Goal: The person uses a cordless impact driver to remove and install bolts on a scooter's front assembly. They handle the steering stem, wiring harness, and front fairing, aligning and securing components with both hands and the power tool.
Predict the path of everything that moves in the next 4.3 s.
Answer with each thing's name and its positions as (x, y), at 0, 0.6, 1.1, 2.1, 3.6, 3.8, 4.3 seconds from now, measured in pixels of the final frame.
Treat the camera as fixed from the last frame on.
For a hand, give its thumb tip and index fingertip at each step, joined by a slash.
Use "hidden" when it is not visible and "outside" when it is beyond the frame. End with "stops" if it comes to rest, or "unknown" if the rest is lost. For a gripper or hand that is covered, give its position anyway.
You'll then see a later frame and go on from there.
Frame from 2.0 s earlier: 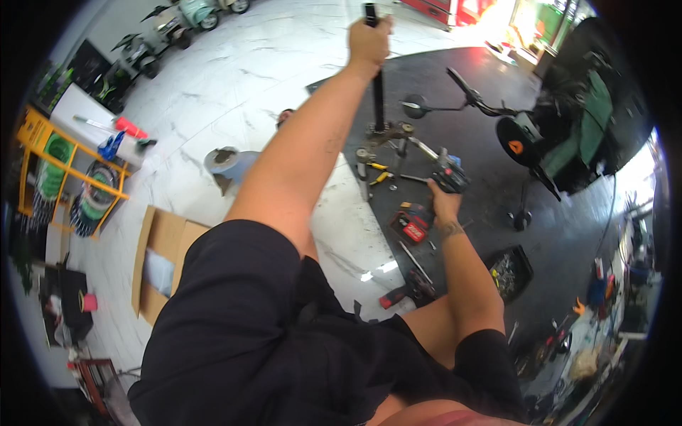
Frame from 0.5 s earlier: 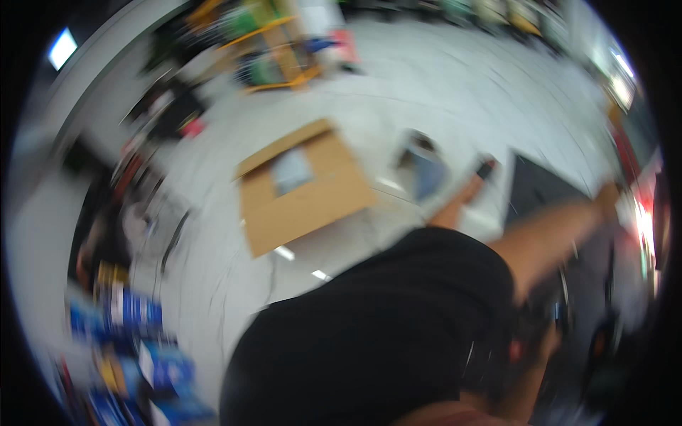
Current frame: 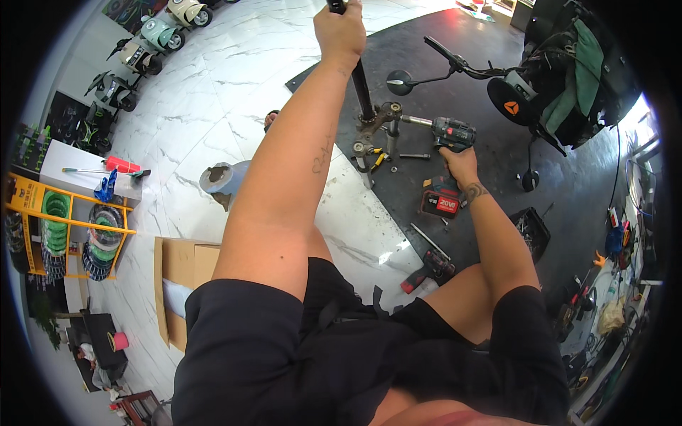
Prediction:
scooter front fork with black steering stem: (370, 118) (373, 116) (375, 113) (366, 109) (362, 105) stops
cordless impact wrench with red 20V battery: (449, 164) (445, 165) (442, 163) (437, 150) (433, 147) stops
left hand: (355, 2)/(355, 15) outside/(356, 15) outside/(358, 14) outside/(345, 11) (334, 1)/(335, 14) (330, 1)/(331, 14) (324, 4)/(327, 17)
right hand: (443, 148)/(448, 151) (435, 149)/(438, 153) (431, 148)/(437, 146) (429, 137)/(446, 133) (423, 131)/(430, 141) stops

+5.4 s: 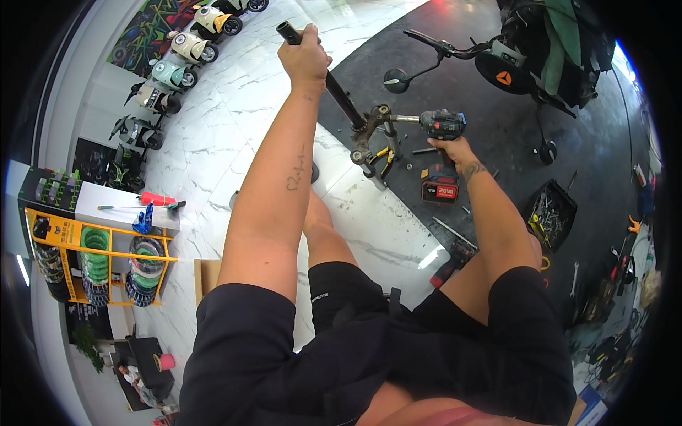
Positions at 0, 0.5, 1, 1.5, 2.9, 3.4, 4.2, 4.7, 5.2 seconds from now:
scooter front fork with black steering stem: (361, 128) (358, 125) (351, 124) (354, 125) (370, 145) (373, 186) (427, 187) (421, 172) (419, 162)
cordless impact wrench with red 20V battery: (441, 153) (440, 153) (436, 155) (479, 150) (442, 165) stops
left hand: (312, 25)/(314, 39) (307, 25)/(308, 41) (283, 28)/(292, 48) (293, 26)/(298, 43) (330, 35)/(335, 52) (324, 32)/(321, 61) (412, 40)/(397, 65) (417, 74)/(417, 65) (434, 95)/(429, 93)
right hand: (429, 141)/(433, 137) (426, 142)/(431, 139) (424, 143)/(432, 139) (472, 140)/(484, 137) (456, 233)/(464, 216) (470, 224)/(478, 212) (465, 238)/(475, 221) (460, 233)/(471, 217) (457, 248)/(466, 235)

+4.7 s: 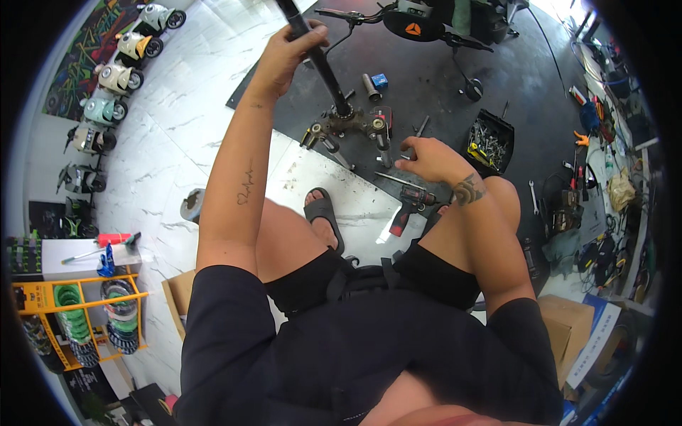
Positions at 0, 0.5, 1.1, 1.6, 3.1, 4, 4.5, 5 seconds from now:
left hand: (321, 31)/(321, 27) (342, 48)/(338, 49) (337, 55)/(336, 48) (338, 58)/(342, 51) (331, 58)/(327, 47) (334, 63)/(328, 44) (333, 59)/(332, 45) (346, 69)/(346, 50)
right hand: (399, 166)/(407, 152) (402, 186)/(408, 173) (373, 187)/(379, 174) (372, 188)/(379, 174) (376, 184)/(382, 169) stops

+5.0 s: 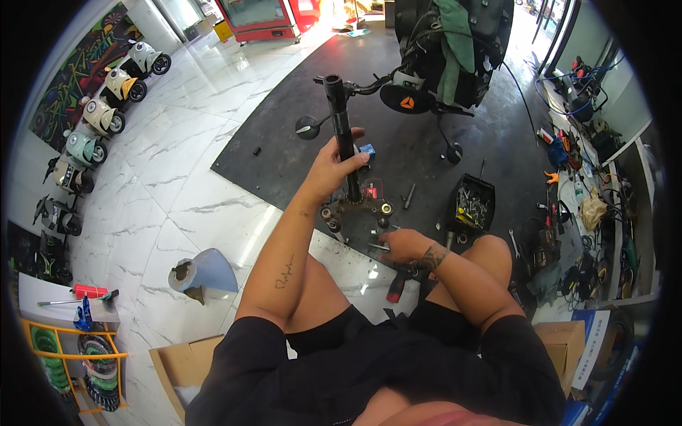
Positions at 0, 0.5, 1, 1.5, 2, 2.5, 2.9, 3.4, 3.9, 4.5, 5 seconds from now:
scooter front fork with black steering stem: (355, 200) (355, 196) (355, 199) (355, 199) (355, 200) (357, 200) (356, 201) (355, 203) (355, 199) (371, 206) (380, 189)
left hand: (367, 157)/(363, 134) (365, 156)/(365, 145) (364, 159)/(364, 148) (366, 166)/(366, 155) (365, 169)/(369, 159) (366, 168)/(370, 158) (370, 173)/(371, 160) (377, 165)/(377, 152) (374, 159)/(371, 141) (351, 144)/(352, 132) (343, 139)/(350, 135)
right hand: (382, 259)/(384, 244) (382, 259)/(385, 244) (382, 259)/(386, 245) (382, 259)/(386, 245) (383, 260)/(386, 245) (383, 260)/(388, 246) (386, 261)/(390, 247) (423, 265)/(430, 251) (478, 253)/(487, 236) (425, 237)/(419, 213) (449, 221)/(433, 197)

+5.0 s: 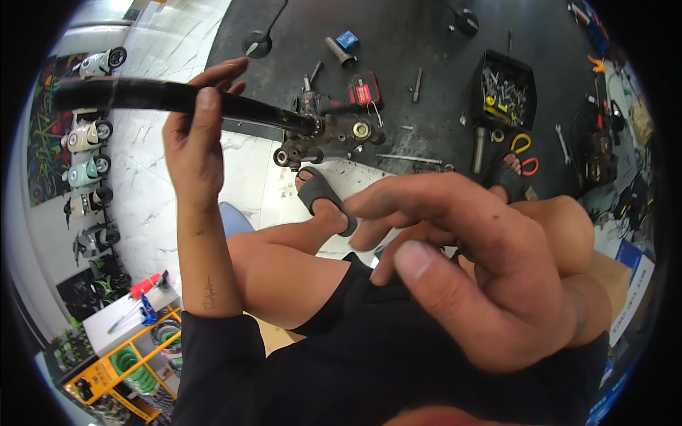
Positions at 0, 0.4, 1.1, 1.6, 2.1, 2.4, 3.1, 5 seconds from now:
scooter front fork with black steering stem: (313, 127) (326, 117) (322, 115) (336, 110) (326, 109) (330, 113) (435, 101) hidden
left hand: (202, 92)/(228, 66) (182, 80)/(216, 52) (184, 71)/(217, 49) (192, 86)/(232, 47) (221, 45)/(232, 82) (256, 35)/(256, 65) outside unknown
right hand: (401, 267)/(362, 184) (396, 238)/(362, 195) (403, 241)/(377, 212) (390, 259)/(392, 246) (448, 138)/(448, 127) (484, 59)/(482, 55) (463, 55)/(458, 58) (509, 8)/(512, 13)

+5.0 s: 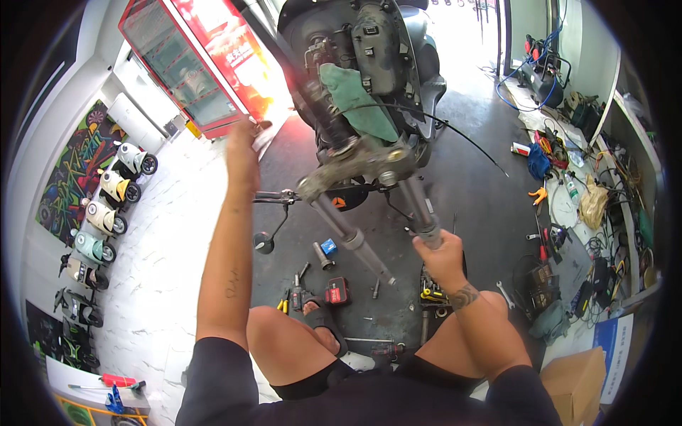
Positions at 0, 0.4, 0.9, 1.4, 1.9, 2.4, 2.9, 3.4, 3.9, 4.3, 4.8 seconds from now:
scooter front fork with black steering stem: (343, 147) (472, 120) (437, 148) (400, 189) (410, 235) (417, 254) (427, 241) (420, 246) (427, 253) (425, 254) (402, 256)
scooter handlebar with mirrors and orange logo: (340, 197) (337, 194) (338, 193) (337, 194) (317, 197) (304, 194) (326, 194) (339, 197) stops
green rag: (359, 103) (359, 103) (359, 103) (359, 103) (359, 103) (359, 103) (359, 103) (360, 108) (254, 79) (284, 234) (284, 234)
left hand: (246, 120)/(264, 114) (350, 196)/(345, 199) (343, 188)/(329, 189) (345, 193)/(342, 187) (332, 198)/(321, 183) (316, 194)/(307, 179) (335, 196)/(322, 184) (346, 90)/(327, 83) (190, 89)/(175, 86) (262, 222)/(255, 210) (400, 213)/(400, 221)
right hand: (415, 240)/(420, 239) (501, 222)/(506, 229) (485, 239)/(493, 245) (463, 260)/(476, 263) (455, 312)/(464, 316) (447, 330)/(457, 328) (438, 318)/(448, 320) (433, 325)/(440, 328) (435, 330)/(443, 332) (436, 330)/(444, 332) (426, 338)/(433, 337)

